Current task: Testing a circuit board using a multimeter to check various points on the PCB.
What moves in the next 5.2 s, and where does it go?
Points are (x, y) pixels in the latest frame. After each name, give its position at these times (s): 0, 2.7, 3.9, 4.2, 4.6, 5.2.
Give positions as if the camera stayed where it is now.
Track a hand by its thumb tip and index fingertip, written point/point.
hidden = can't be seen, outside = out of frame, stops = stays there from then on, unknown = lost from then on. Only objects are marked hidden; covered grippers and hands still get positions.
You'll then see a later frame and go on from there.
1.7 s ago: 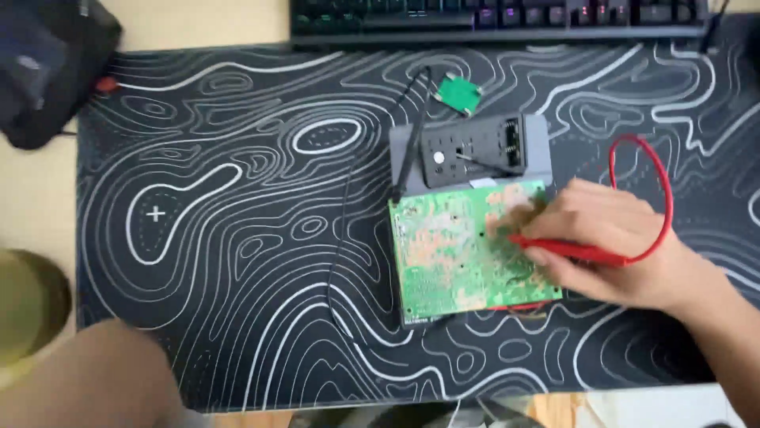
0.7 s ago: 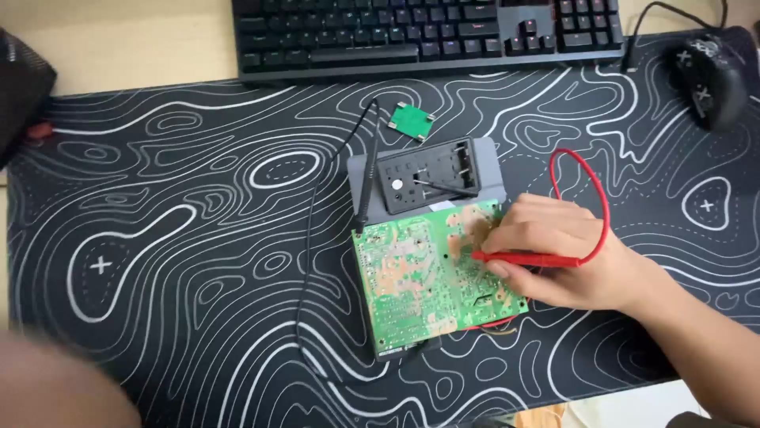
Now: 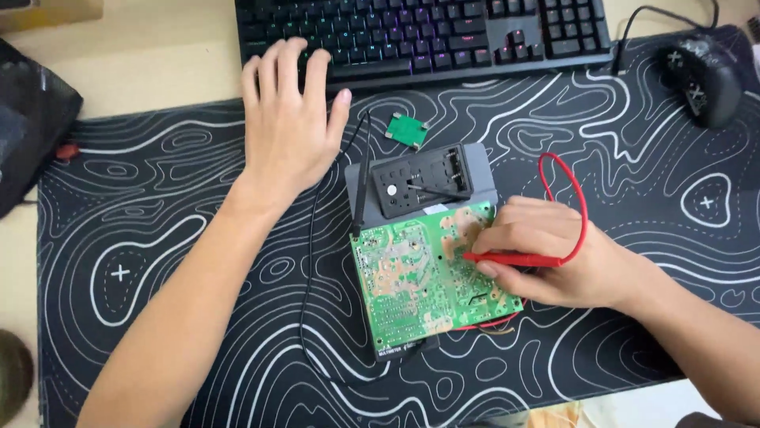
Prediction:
red multimeter probe: (513, 258) (521, 166) (538, 223) (531, 234) (534, 210) (550, 191)
black multimeter probe: (361, 188) (361, 188) (307, 208) (311, 203) (310, 202) (305, 217)
left hand: (341, 91)/(323, 61) (308, 201)/(310, 209) (358, 219)/(339, 265) (359, 216)/(342, 267) (362, 212)/(338, 256) (305, 261)/(296, 317)
right hand: (479, 268)/(478, 256) outside/(721, 184) (498, 239)/(493, 230) (503, 248)/(491, 235) (517, 220)/(502, 214) (532, 190)/(526, 191)

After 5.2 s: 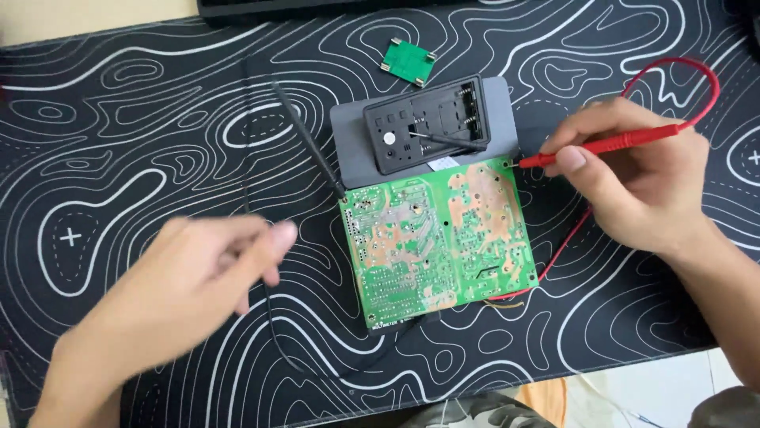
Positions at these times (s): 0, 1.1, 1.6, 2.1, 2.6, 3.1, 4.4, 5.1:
red multimeter probe: (600, 146) (601, 149) (572, 175) (589, 145) (578, 152) (578, 144) (576, 132) (578, 130)
left hand: (284, 231)/(277, 295) outside outside/(286, 2) (264, 13)/(251, 41) (270, 26)/(275, 76) (329, 236)/(240, 287) (375, 264)/(334, 305) (363, 242)/(351, 277)
right hand: (567, 144)/(556, 145) (556, 159)/(548, 155) (521, 203)/(511, 193) (544, 160)/(539, 161) (533, 167)/(532, 162) (533, 160)/(534, 155) stops

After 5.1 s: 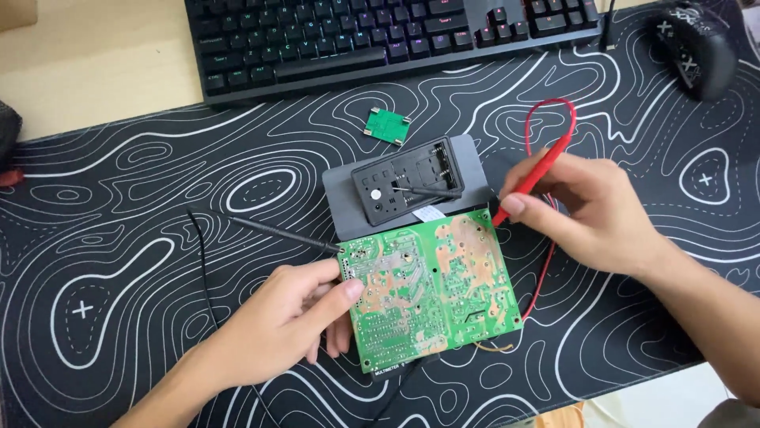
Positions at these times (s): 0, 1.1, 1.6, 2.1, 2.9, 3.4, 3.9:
red multimeter probe: (532, 180) (521, 167) (508, 164) (513, 164) (527, 166) (522, 164) (517, 164)
left hand: (361, 289)/(352, 323) (353, 283)/(348, 327) (353, 284)/(357, 327) (355, 284)/(357, 326) (353, 285)/(330, 328) (352, 283)/(345, 329) (358, 287)/(366, 326)
right hand: (507, 201)/(506, 197) (500, 191)/(490, 201) (507, 199)/(490, 178) (501, 200)/(489, 197) (501, 196)/(500, 200) (500, 194)/(496, 196) (496, 200)/(491, 197)

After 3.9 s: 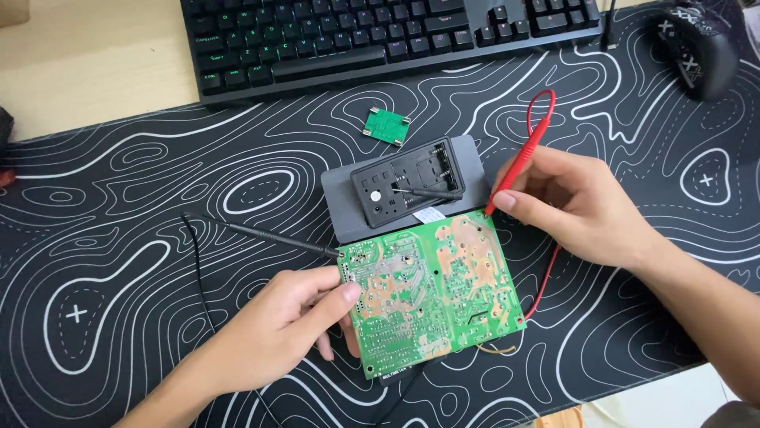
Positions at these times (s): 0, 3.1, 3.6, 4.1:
red multimeter probe: (519, 164) (501, 160) stops
left hand: (358, 290)/(366, 329) (356, 295)/(344, 334) (357, 294)/(338, 333) (356, 295)/(344, 334)
right hand: (497, 200)/(492, 197) (358, 86)/(340, 17) unknown

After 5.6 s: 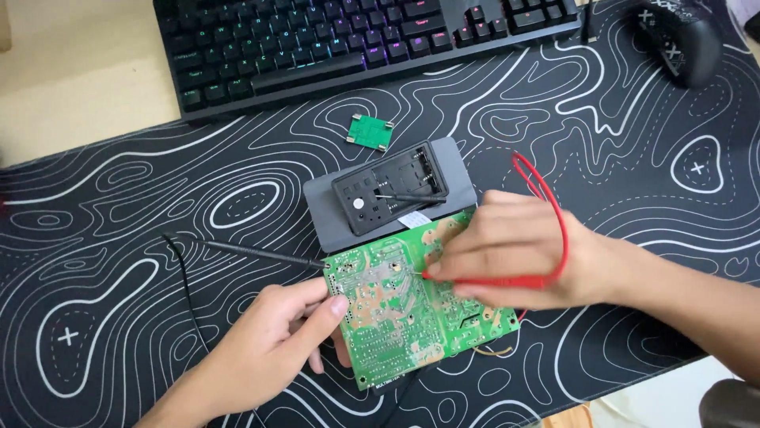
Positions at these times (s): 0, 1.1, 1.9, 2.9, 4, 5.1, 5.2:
red multimeter probe: (489, 279) (450, 320) (446, 323) (481, 287) (507, 255) (452, 271) (449, 271)
left hand: (344, 303)/(349, 338) (343, 302)/(335, 340) (348, 302)/(342, 340) (347, 303)/(333, 342) (342, 298)/(333, 341) (344, 300)/(322, 340) (344, 300)/(325, 342)
right hand: (455, 297)/(429, 275) (435, 334)/(396, 308) (441, 339)/(397, 317) (461, 290)/(435, 296) (476, 262)/(455, 266) (429, 283)/(418, 268) (428, 283)/(414, 268)

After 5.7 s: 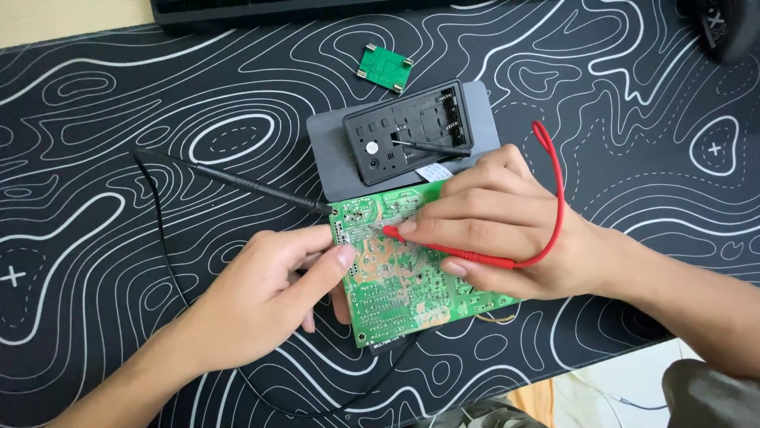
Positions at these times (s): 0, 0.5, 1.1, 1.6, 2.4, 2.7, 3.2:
red multimeter probe: (451, 250) (444, 242) (449, 248) (454, 267) (465, 280) (472, 292) (483, 291)
right hand: (445, 264)/(407, 232) (440, 254)/(398, 225) (443, 260)/(401, 232) (453, 276)/(406, 248) (461, 291)/(412, 269) (469, 303)/(414, 278) (480, 303)/(425, 280)

